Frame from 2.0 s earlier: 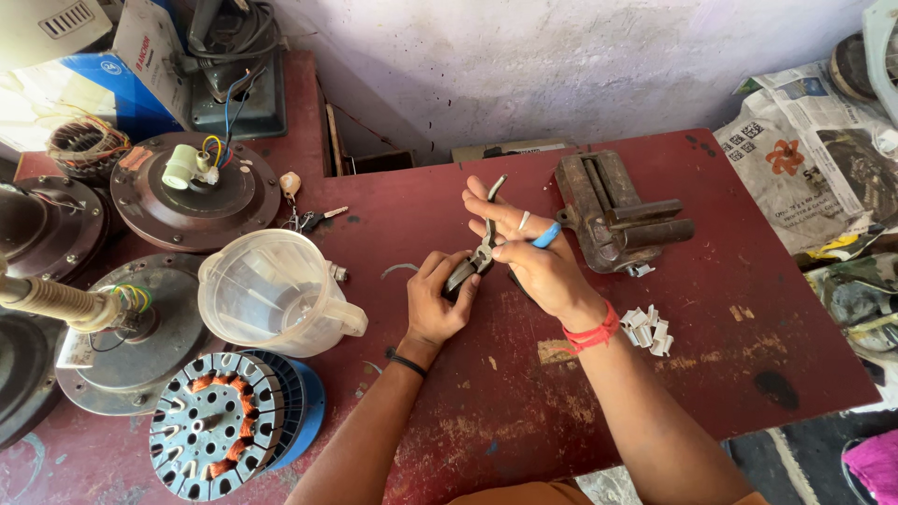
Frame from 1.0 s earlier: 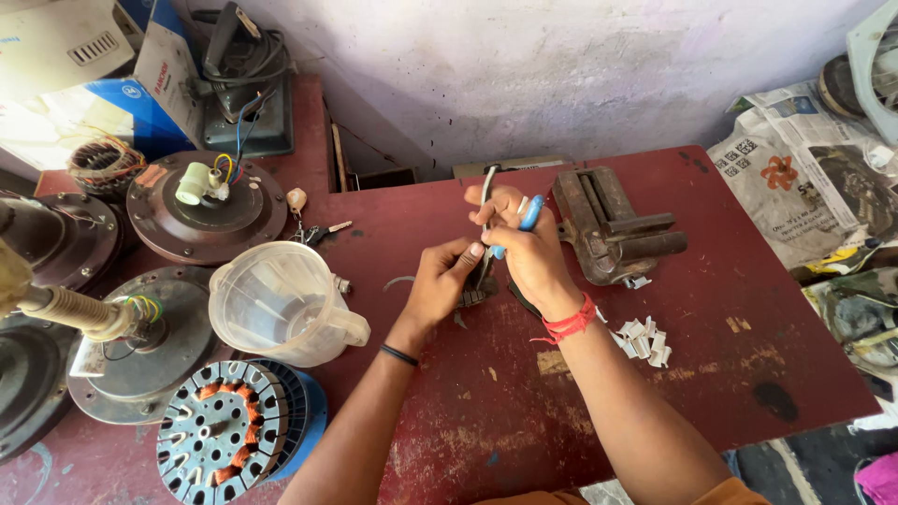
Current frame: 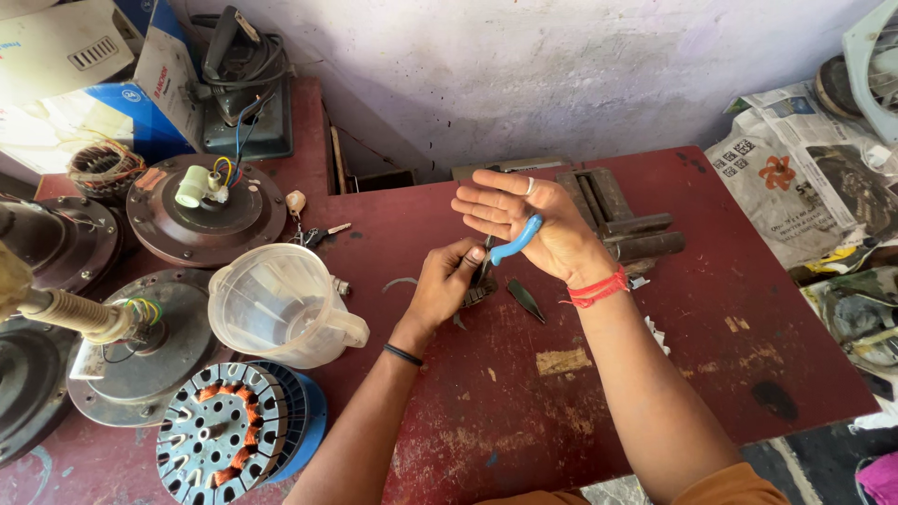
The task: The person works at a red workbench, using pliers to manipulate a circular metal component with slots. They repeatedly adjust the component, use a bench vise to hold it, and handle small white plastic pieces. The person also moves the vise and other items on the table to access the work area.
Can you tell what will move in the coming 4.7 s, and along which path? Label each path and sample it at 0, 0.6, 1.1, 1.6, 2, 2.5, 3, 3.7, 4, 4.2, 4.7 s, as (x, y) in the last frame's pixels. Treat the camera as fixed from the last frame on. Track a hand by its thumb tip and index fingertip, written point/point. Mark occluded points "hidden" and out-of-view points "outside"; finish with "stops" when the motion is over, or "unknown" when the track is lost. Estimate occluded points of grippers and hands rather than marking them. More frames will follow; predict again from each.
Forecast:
blue-handled long-nose pliers: (495, 250) (498, 248) (496, 252) (489, 259) (485, 259) (483, 255) (488, 250) (493, 255) (515, 239) (510, 261) (474, 280)
slotted metal stator ring: (477, 283) (478, 286) (467, 284) (459, 286) (455, 292) (454, 289) (454, 291) (457, 287) (452, 282) stops
left hand: (486, 245)/(486, 262) (490, 252)/(488, 261) (484, 291)/(475, 253) (481, 284)/(466, 265) (472, 285)/(459, 263) (469, 287)/(454, 262) (468, 290)/(457, 264) (447, 290)/(453, 270) (438, 274)/(441, 262) (425, 262)/(433, 251) (435, 266)/(444, 255)
right hand: (506, 215)/(481, 179) (496, 212)/(480, 164) (513, 229)/(519, 167) (522, 243)/(508, 183) (519, 241)/(500, 178) (525, 235)/(504, 168) (532, 223)/(511, 160) (539, 231)/(517, 181) (580, 204)/(552, 158) (557, 249)/(541, 181) (495, 275)/(490, 214)

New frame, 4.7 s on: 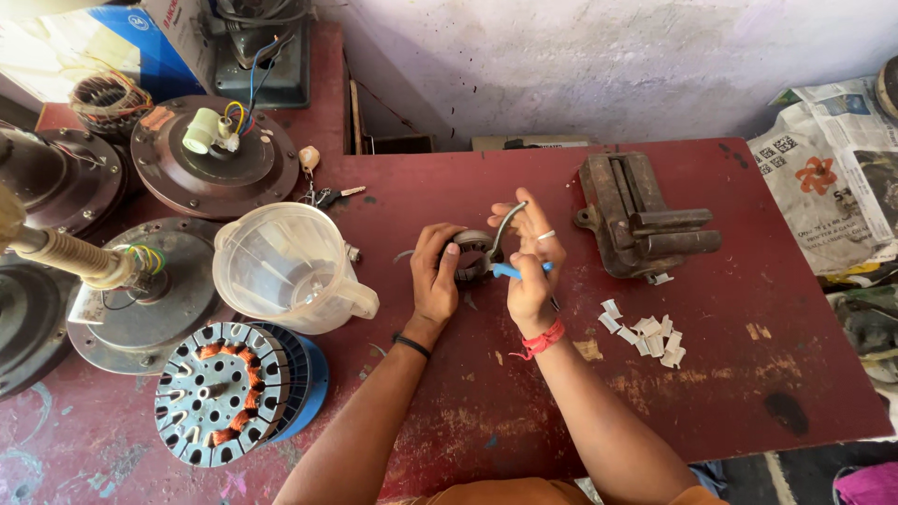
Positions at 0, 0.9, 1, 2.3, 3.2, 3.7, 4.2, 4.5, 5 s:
blue-handled long-nose pliers: (494, 262) (493, 266) (491, 266) (502, 257) (499, 260) (513, 260) (500, 259) (506, 257) (494, 258)
left hand: (454, 244)/(463, 232) (459, 246)/(469, 232) (459, 246)/(471, 234) (471, 243)/(474, 228) (473, 244)/(477, 227) (479, 252)/(475, 238) (476, 250)/(472, 237) (473, 247)/(469, 234) (471, 245)/(467, 231)
right hand: (517, 259)/(518, 194) (521, 261)/(525, 204) (515, 259)/(517, 206) (534, 250)/(539, 188) (528, 248)/(529, 194) (551, 256)/(560, 199) (532, 262)/(553, 199) (541, 259)/(561, 195) (518, 258)/(520, 193)

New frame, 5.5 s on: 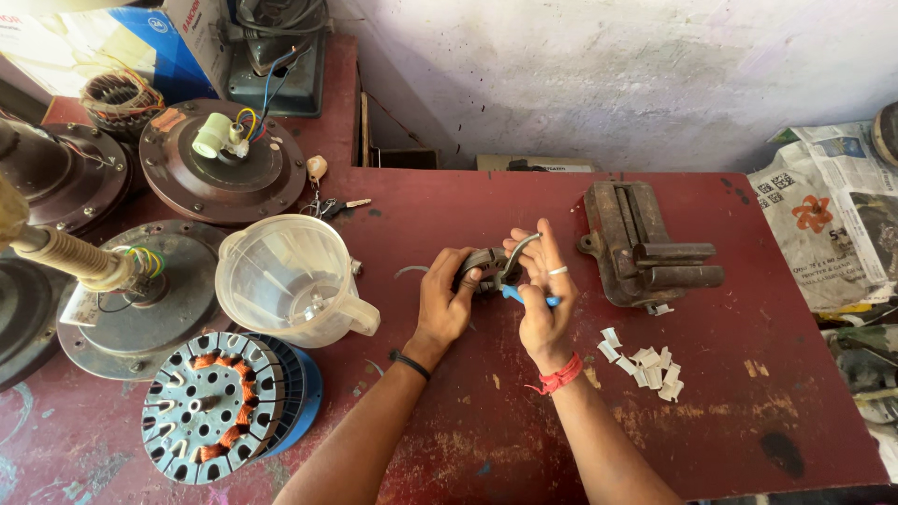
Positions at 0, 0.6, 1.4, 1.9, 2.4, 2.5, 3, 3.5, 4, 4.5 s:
right hand: (529, 286)/(541, 222) (531, 284)/(540, 230) (542, 289)/(563, 227) (533, 280)/(540, 217) (528, 283)/(538, 221) (526, 284)/(537, 221) (518, 290)/(535, 226) (521, 292)/(544, 227) (520, 291)/(531, 227) (517, 289)/(528, 227)

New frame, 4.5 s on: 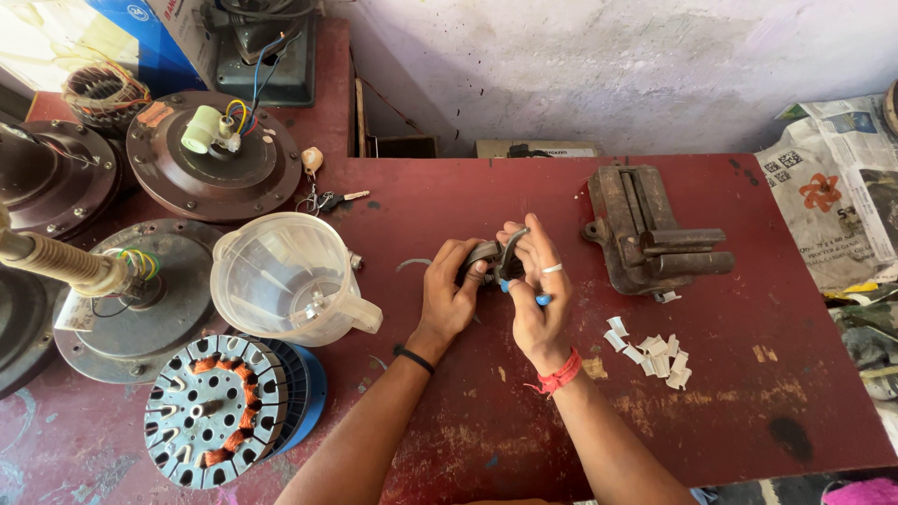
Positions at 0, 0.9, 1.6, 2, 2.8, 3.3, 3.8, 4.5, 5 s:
blue-handled long-nose pliers: (502, 276) (514, 287) (567, 326) (531, 302) (511, 296) (555, 258) (591, 288) stops
slotted metal stator ring: (485, 261) (491, 265) (490, 277) (487, 282) stops
small dark green scraper tool: hidden hidden (547, 299) (547, 299) (547, 299) (547, 299) (541, 296) (515, 306) (519, 299)
left hand: (484, 259)/(483, 242) (485, 259)/(484, 243) (478, 248)/(470, 245) (478, 253)/(472, 249) (491, 322)/(466, 242) (500, 319)/(467, 239) (500, 315)/(465, 235) (496, 315)/(466, 232) (496, 318)/(464, 240)
right hand: (521, 282)/(532, 218) (532, 296)/(551, 233) (594, 305)/(599, 299) (565, 267)/(562, 273) (519, 269)/(526, 271) (533, 251)/(563, 236) (531, 291)/(540, 288) (499, 293)/(509, 301) (497, 287)/(510, 293)

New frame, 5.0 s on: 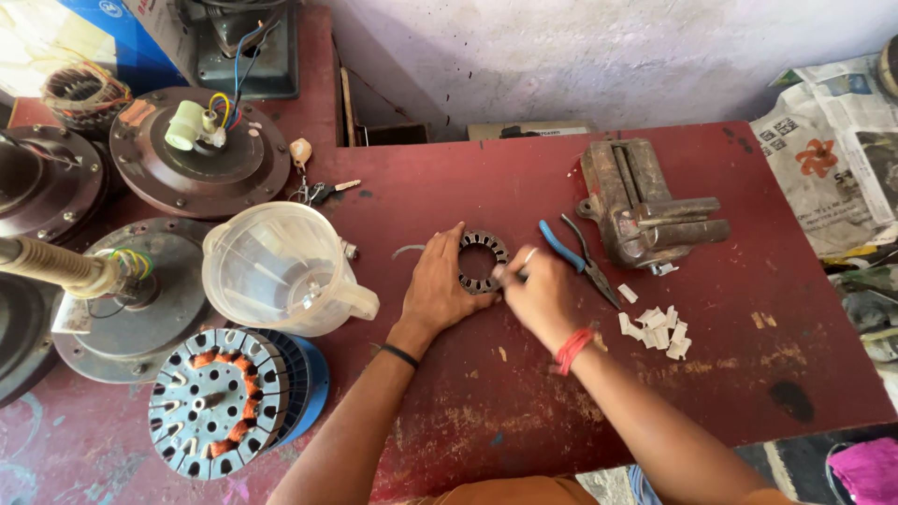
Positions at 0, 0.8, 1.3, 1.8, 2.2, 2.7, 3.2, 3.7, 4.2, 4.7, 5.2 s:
left hand: (493, 299)/(457, 223) (498, 297)/(470, 228) (499, 297)/(470, 228) (501, 300)/(474, 228) (498, 305)/(478, 230) (495, 300)/(474, 225) (498, 300)/(470, 221) stops

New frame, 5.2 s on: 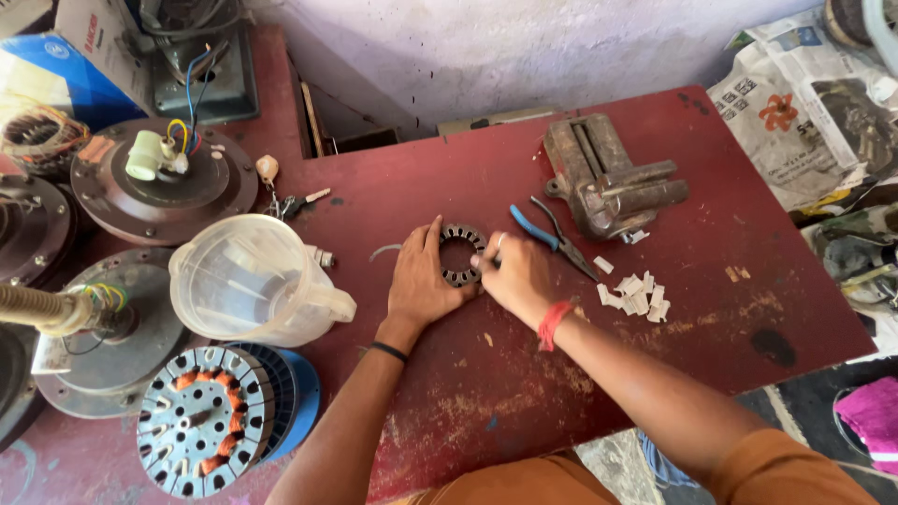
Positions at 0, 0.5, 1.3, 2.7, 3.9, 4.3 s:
small dark green scraper tool: (491, 264) (491, 258) (493, 261) (496, 241) (495, 253) (492, 267)
right hand: (482, 256)/(493, 261) (475, 249)/(489, 253) (478, 252)/(493, 256) (475, 241)/(489, 243) (474, 244)/(490, 248) (475, 249)/(491, 254)

